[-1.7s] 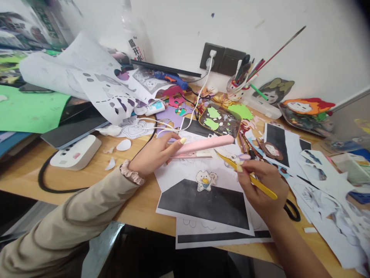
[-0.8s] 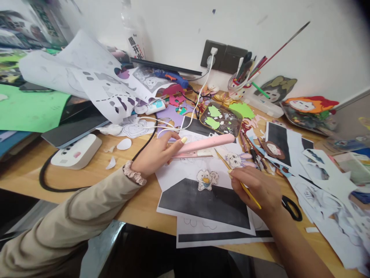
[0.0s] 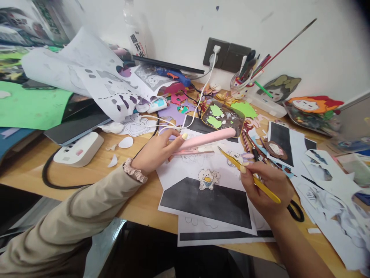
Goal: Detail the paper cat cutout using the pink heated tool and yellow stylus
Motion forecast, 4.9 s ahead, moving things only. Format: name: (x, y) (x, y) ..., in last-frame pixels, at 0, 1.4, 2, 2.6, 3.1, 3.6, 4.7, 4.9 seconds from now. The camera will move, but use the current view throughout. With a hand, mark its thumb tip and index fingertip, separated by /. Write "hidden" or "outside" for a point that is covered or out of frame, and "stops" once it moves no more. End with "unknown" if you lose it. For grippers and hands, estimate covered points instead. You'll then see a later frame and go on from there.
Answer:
pink heated flat iron: (198, 142) (176, 148) (176, 147) (175, 143) (175, 143) (175, 142) (177, 148) (177, 148)
yellow tweezers (stylus): (250, 175) (209, 180) (209, 181) (206, 191) (200, 189) (204, 194) (210, 184) (209, 184)
left hand: (184, 137)/(182, 139) (155, 135)/(158, 144) (154, 135)/(158, 144) (153, 134)/(157, 145) (153, 134)/(157, 144) (153, 133)/(157, 144) (155, 137)/(158, 147) (155, 137)/(158, 146)
right hand: (245, 169)/(245, 167) (209, 178)/(204, 177) (209, 179)/(204, 178) (204, 188)/(199, 187) (201, 194)/(193, 193) (206, 194)/(198, 192) (209, 182)/(201, 180) (207, 184)/(200, 183)

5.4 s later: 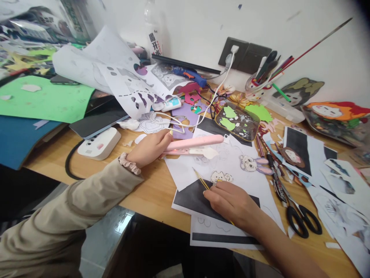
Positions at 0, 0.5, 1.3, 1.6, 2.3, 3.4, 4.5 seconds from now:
yellow tweezers (stylus): (213, 195) (220, 193) (218, 196) (239, 186) (240, 181) (230, 185) (212, 199)
right hand: (213, 198)/(206, 197) (217, 191)/(209, 188) (215, 196)/(209, 190) (237, 183)/(236, 176) (235, 177)/(235, 167) (225, 181)/(221, 176) (211, 199)/(210, 201)

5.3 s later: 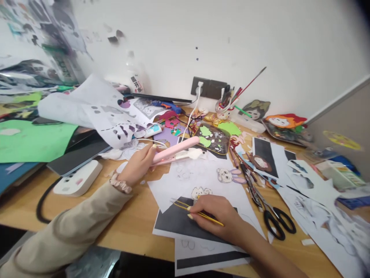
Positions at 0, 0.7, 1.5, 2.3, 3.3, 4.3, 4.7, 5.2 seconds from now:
pink heated flat iron: (173, 151) (171, 147) (172, 150) (173, 150) (173, 151) (173, 151) (173, 152) (177, 158)
yellow tweezers (stylus): (198, 213) (251, 148) (241, 146) (240, 146) (239, 147) (247, 144) (247, 157) (212, 170)
right hand: (195, 217)/(192, 217) (246, 148)/(244, 146) (236, 144)/(234, 148) (238, 144)/(234, 148) (236, 145)/(233, 146) (246, 142)/(242, 145) (241, 157)/(238, 156) (208, 170)/(204, 169)

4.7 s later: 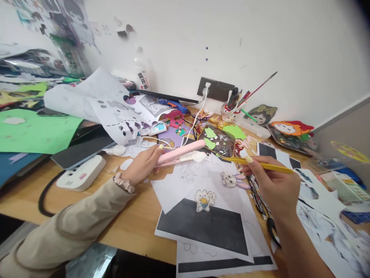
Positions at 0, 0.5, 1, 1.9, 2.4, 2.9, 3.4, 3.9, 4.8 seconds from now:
pink heated flat iron: (178, 153) (182, 159) (182, 160) (183, 160) (183, 160) (184, 160) (179, 154) (181, 157) (181, 158)
yellow tweezers (stylus): (256, 164) (219, 175) (217, 175) (220, 175) (217, 177) (219, 177) (251, 167) (250, 150) (242, 144)
right hand: (250, 163)/(247, 162) (215, 175)/(211, 173) (213, 175)/(209, 173) (215, 174)/(212, 171) (213, 176)/(208, 174) (213, 176)/(209, 174) (245, 164)/(242, 163) (245, 148)/(244, 149) (239, 141)/(238, 143)

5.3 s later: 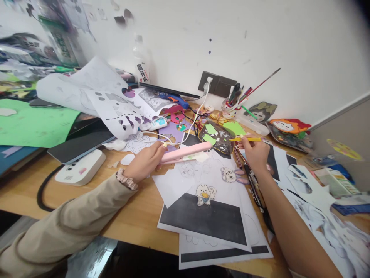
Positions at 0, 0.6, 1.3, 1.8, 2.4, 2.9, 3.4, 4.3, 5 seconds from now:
yellow tweezers (stylus): (245, 140) (243, 140) (241, 139) (238, 139) (244, 141) (226, 189) (206, 188) (204, 186) (205, 185)
right hand: (242, 137)/(240, 141) (240, 138)/(239, 139) (239, 136)/(237, 140) (236, 137)/(235, 138) (243, 140)/(240, 141) (218, 184)/(215, 181) (200, 185)/(197, 180) stops

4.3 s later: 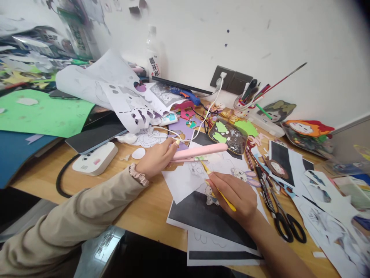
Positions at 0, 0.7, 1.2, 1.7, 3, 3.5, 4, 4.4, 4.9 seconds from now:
pink heated flat iron: (195, 153) (195, 154) (195, 153) (195, 152) (193, 150) (189, 136) (192, 130) (191, 131) (191, 137)
yellow tweezers (stylus): (217, 186) (218, 186) (225, 186) (230, 185) (237, 178) (276, 155) (267, 156) (263, 156) (268, 155)
left hand: (178, 143)/(177, 150) (178, 144)/(178, 149) (177, 143)/(178, 148) (177, 143)/(178, 149) (175, 142)/(178, 147) (174, 136)/(175, 152) (178, 136)/(176, 152) (177, 135)/(178, 155) (180, 139)/(176, 158)
right hand: (211, 184)/(209, 179) (213, 184)/(210, 180) (219, 181)/(216, 177) (224, 180)/(221, 177) (231, 177)/(226, 174) (279, 152)/(273, 147) (264, 153)/(262, 150) (259, 154)/(258, 152) (264, 154)/(262, 150)

